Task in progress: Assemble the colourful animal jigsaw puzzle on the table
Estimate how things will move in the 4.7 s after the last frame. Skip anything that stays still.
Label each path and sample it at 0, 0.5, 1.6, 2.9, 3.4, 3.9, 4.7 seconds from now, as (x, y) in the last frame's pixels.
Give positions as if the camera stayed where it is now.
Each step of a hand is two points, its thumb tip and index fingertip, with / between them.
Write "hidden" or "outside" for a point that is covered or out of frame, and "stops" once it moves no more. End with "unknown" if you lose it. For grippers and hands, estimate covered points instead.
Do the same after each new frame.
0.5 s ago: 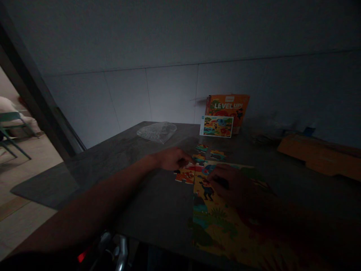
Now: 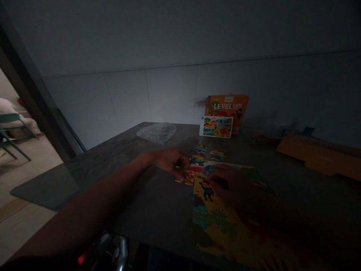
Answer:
left hand: (185, 184)/(186, 171) (187, 182)/(184, 173) (190, 184)/(181, 172) (192, 175)/(190, 178) (193, 165)/(193, 170) (185, 160)/(190, 163) (191, 170)/(197, 165)
right hand: (213, 181)/(208, 183) (212, 180)/(210, 184) (213, 180)/(210, 184) (213, 179)/(214, 186) (230, 160)/(226, 157) (224, 161)/(220, 156) (225, 161)/(221, 161)

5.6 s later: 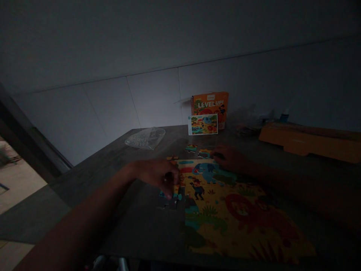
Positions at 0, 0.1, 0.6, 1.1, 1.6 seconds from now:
blue-green puzzle piece: (170, 200) (173, 204) (175, 204) (176, 204) (179, 200)
left hand: (174, 205)/(174, 189) (177, 209)/(178, 191) (183, 208)/(177, 187) (174, 216)/(171, 188) (174, 214)/(172, 188)

